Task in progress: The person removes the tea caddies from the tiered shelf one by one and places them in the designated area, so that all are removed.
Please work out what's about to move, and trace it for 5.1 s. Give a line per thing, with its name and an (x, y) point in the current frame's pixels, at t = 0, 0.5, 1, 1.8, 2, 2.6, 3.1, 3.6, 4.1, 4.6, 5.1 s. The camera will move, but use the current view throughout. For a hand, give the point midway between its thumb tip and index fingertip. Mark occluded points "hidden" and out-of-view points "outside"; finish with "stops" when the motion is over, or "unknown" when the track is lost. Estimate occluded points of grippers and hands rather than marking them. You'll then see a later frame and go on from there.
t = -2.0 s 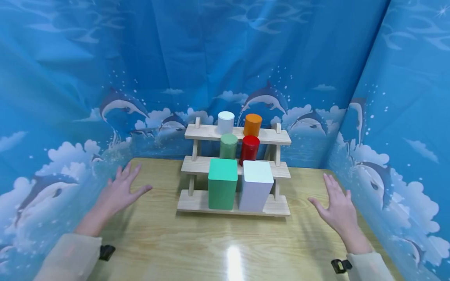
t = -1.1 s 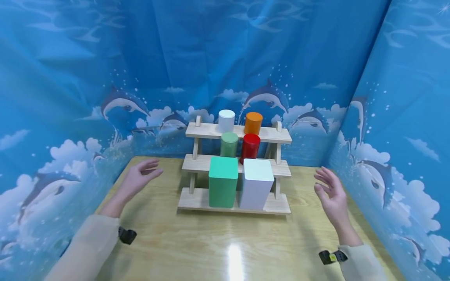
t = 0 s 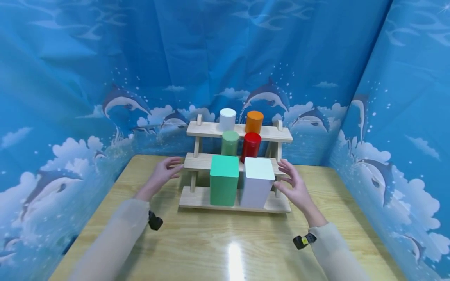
white rectangular tea caddy: (257, 183) (257, 183) (257, 182) (262, 194) (262, 199) (249, 209) (226, 211) (206, 211) (196, 212) (191, 214) (189, 214)
right hand: (278, 171) (268, 169) (265, 171) (272, 187) (272, 193) (259, 204) (235, 207) (215, 209) (205, 211) (198, 213) (196, 212)

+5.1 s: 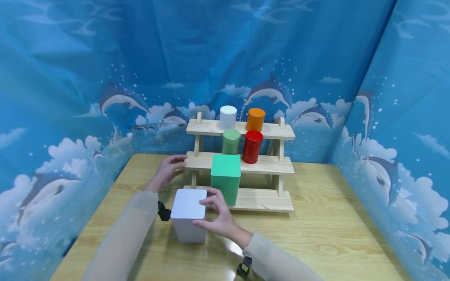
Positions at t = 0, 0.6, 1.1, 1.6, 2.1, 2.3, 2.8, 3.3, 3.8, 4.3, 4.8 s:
right hand: (197, 214) (199, 216) (207, 214) (217, 210) (234, 199) (239, 195) (246, 185) (244, 176) (239, 169) (235, 168) (230, 170)

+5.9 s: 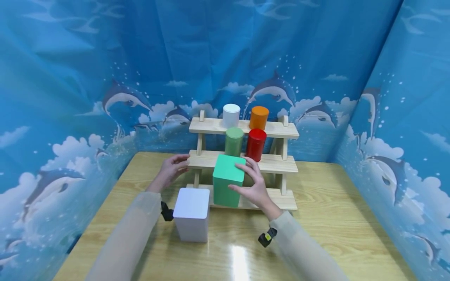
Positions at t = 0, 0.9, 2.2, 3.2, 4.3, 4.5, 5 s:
green rectangular tea caddy: (229, 181) (231, 184) (232, 209) (225, 214) stops
right hand: (233, 176) (235, 186) (237, 208) (230, 214) (237, 210) (242, 207) (249, 199)

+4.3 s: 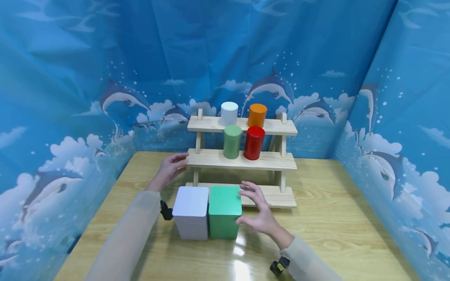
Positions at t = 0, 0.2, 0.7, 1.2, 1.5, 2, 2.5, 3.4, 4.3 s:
right hand: (236, 207) (241, 204) (248, 196) (256, 183) (259, 177) (261, 163) (262, 149) (256, 137) (256, 140)

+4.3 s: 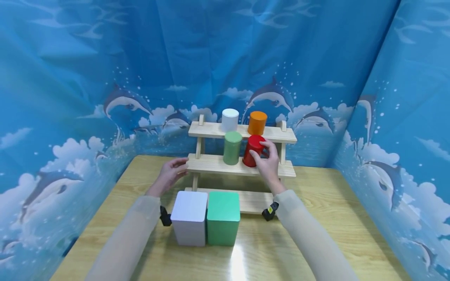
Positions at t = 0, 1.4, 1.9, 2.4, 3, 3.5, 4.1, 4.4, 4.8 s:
red cylindrical tea caddy: (254, 151) (253, 168) (255, 178) (256, 190) (258, 207) (252, 223) (250, 227) stops
right hand: (256, 146) (261, 167) (264, 176) (265, 187) (265, 203) (257, 220) (255, 228) (255, 227) (263, 214)

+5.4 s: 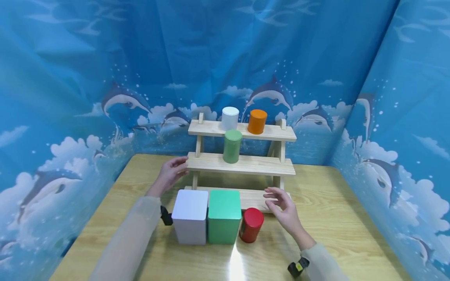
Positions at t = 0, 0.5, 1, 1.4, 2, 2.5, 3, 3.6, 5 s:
pale green cylindrical tea caddy: (232, 147) (232, 147) (232, 147) (232, 147) (232, 147) (232, 147) (233, 146) (233, 148) (247, 158)
right hand: (267, 196) (260, 180) (254, 167) (253, 158) (245, 147) (239, 142) (235, 141) (235, 142) (256, 150)

